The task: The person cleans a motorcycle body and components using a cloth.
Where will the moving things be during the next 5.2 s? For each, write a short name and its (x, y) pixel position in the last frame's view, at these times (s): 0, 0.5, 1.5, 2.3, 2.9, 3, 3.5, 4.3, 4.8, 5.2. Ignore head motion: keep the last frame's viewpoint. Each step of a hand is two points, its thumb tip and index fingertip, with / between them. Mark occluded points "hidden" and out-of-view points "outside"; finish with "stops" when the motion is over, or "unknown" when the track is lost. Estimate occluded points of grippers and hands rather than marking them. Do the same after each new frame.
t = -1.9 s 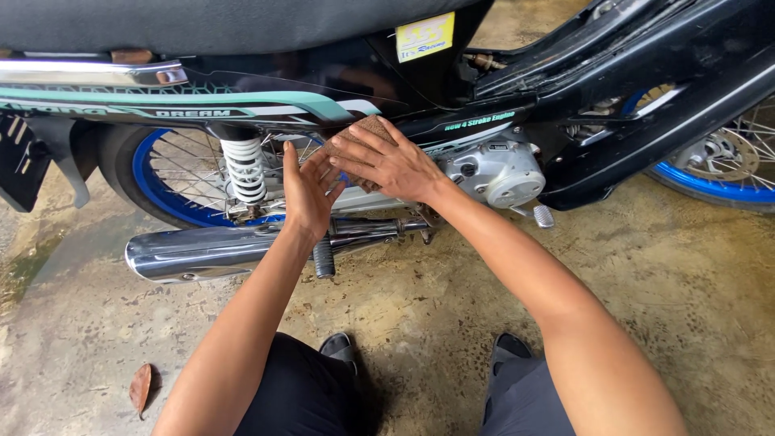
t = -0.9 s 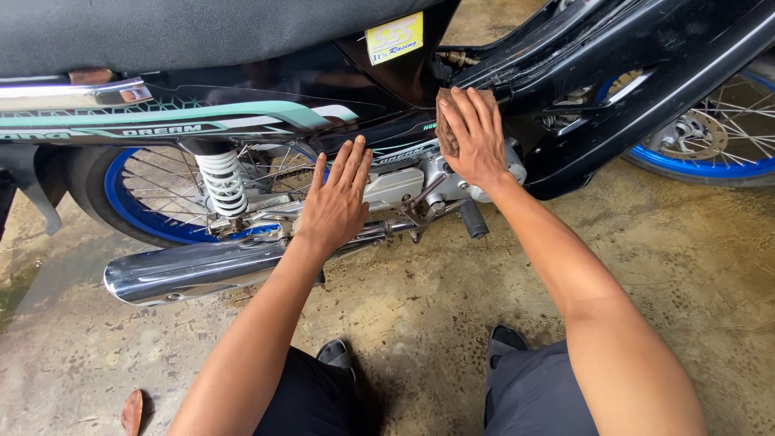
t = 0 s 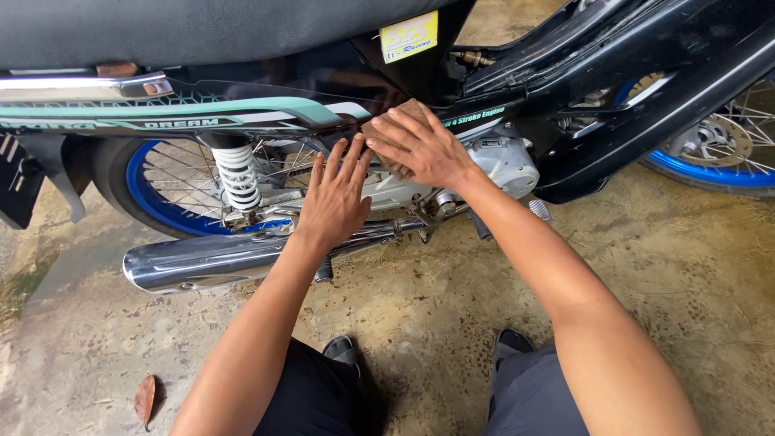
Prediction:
brown cloth: (400, 131) (500, 101) (414, 131) (481, 111) (460, 126) (436, 133) (465, 104) (470, 136) (456, 152) (464, 150)
left hand: (367, 201)/(365, 147) (365, 204)/(376, 148) (366, 203)/(373, 147) (368, 203)/(374, 146) (368, 205)/(375, 149) (367, 206)/(375, 151) (363, 206)/(372, 152) (376, 209)/(383, 158) (373, 210)/(381, 159) (416, 211)/(422, 171)
right hand: (390, 165)/(367, 140) (487, 118)/(499, 78) (404, 168)/(380, 140) (468, 127)/(475, 85) (438, 135)/(480, 103) (418, 146)/(453, 111) (447, 113)/(480, 80) (446, 134)/(489, 120) (445, 141)/(486, 145) (479, 139)/(494, 126)

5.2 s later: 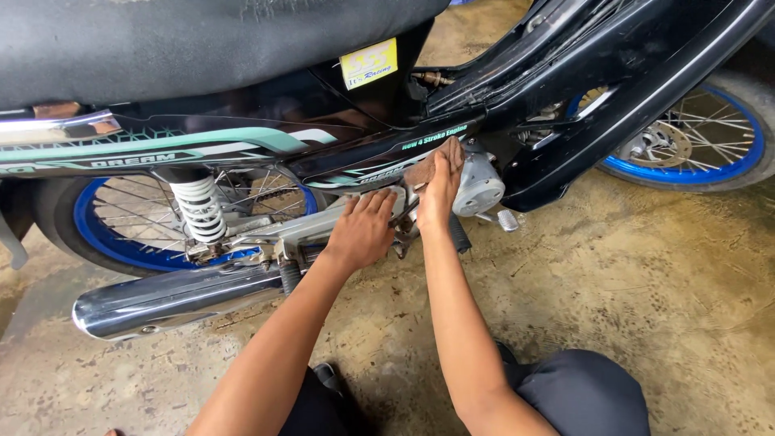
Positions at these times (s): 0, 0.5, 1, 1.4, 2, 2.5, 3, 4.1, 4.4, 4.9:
brown cloth: (430, 166) (428, 165) (423, 164) (414, 166) (452, 148) (411, 178) (431, 154) (404, 176) (433, 155) (442, 151)
metal kick-start lever: (401, 230) (398, 255) (405, 249) stops
left hand: (390, 230)/(392, 191) (387, 263)/(407, 257) (332, 209)/(350, 167) (345, 212)/(350, 160) (335, 214)/(346, 166) (332, 220)/(348, 172) stops
right hand: (443, 155)/(455, 141) (445, 151)/(449, 143) (403, 168)/(450, 152) (399, 172)/(433, 148) (432, 155)/(478, 134) (381, 197)/(438, 168) (410, 164)/(456, 141) (385, 187)/(434, 166) (423, 165)/(468, 142) (423, 165)/(472, 135)

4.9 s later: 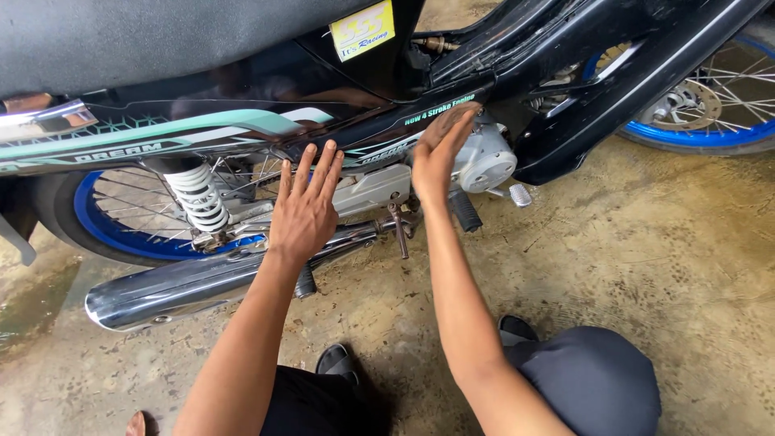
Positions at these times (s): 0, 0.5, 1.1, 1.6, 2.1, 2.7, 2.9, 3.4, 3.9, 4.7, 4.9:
brown cloth: (444, 126) (387, 165) (383, 170) (417, 151) (393, 163) (450, 119) (423, 141) (360, 173) (401, 157) (402, 160) (366, 173)
left hand: (324, 206)/(339, 152) (325, 209)/(339, 152) (322, 206)/(340, 153) (318, 209)/(340, 155) (323, 213)/(341, 155) (318, 209)/(339, 155) (318, 210)/(337, 155) (319, 209)/(334, 154) (317, 211)/(334, 155) (323, 207)/(335, 153) (319, 204)/(319, 160)
right hand: (424, 142)/(476, 108) (367, 171)/(419, 154) (362, 179)/(403, 159) (404, 159)/(445, 141) (357, 177)/(418, 154) (437, 128)/(478, 102) (405, 149)/(456, 130) (338, 188)/(384, 164) (394, 164)/(438, 145) (390, 160)/(396, 153) (369, 157)/(361, 156)

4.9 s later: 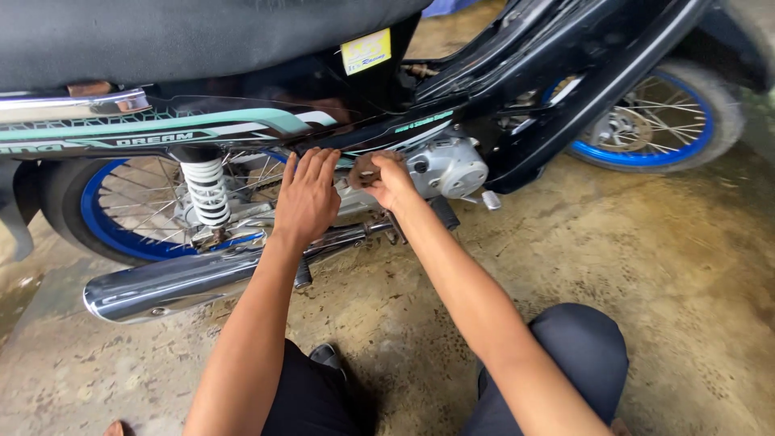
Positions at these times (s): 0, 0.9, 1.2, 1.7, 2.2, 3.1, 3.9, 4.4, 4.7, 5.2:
brown cloth: (369, 170) (364, 179) (359, 178) (354, 173) (342, 183) (355, 182) (360, 160) (331, 181) (333, 174) (344, 153)
left hand: (330, 189)/(334, 149) (313, 203)/(299, 148) (332, 209)/(301, 150) (303, 210)/(309, 152) (316, 209)/(306, 151) (320, 209)/(310, 152) (321, 209)/(309, 153) (322, 211)/(302, 153) stops
right hand: (374, 155)/(366, 155) (374, 164)/(364, 165) (368, 168)/(369, 171) (365, 161)/(350, 160) (355, 172)/(345, 173) (362, 169)/(351, 171) (376, 147)/(362, 147) (334, 173)/(320, 168) (339, 168)/(324, 167) (365, 143)/(344, 150)

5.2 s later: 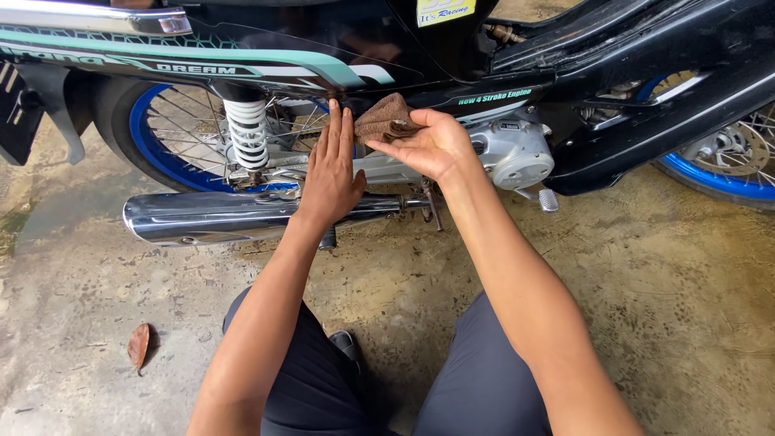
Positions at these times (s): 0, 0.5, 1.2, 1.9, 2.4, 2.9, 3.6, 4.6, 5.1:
brown cloth: (385, 120) (376, 141) (387, 132) (387, 151) (404, 124) (396, 143) (400, 129) (395, 144) (410, 126)
right hand: (410, 113)/(385, 117) (387, 135)/(371, 130) (403, 117)/(389, 122) (396, 136)/(391, 135) (433, 86)/(411, 111) (430, 101)/(392, 118) (433, 91)/(400, 117) (439, 87)/(389, 107) (460, 76)/(414, 111)

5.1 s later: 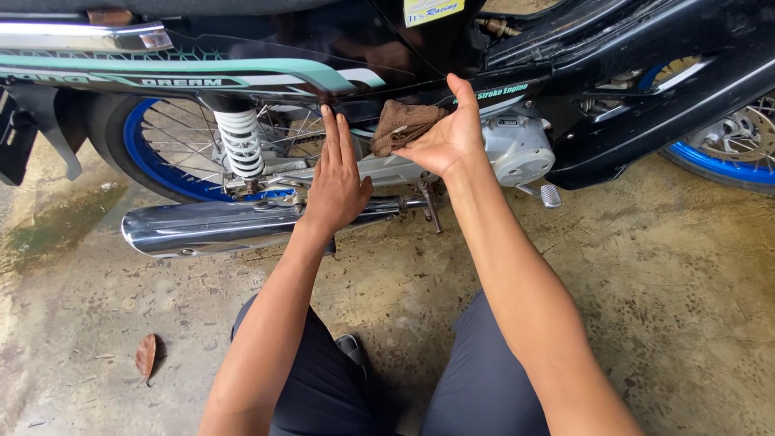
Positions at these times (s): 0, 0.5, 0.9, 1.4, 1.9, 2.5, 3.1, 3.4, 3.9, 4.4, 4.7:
brown cloth: (403, 126) (390, 151) (398, 137) (398, 139) (396, 148) (407, 127) (407, 148) (414, 138) (423, 131) (418, 148) (423, 139)
right hand: (451, 73)/(408, 110) (428, 97)/(385, 134) (425, 86)/(392, 113) (447, 92)/(391, 118) (441, 95)/(390, 116) (462, 75)/(411, 109) (460, 91)/(402, 120) (466, 83)/(410, 104) (481, 84)/(423, 112) (472, 92)/(422, 115) (466, 85)/(419, 109)

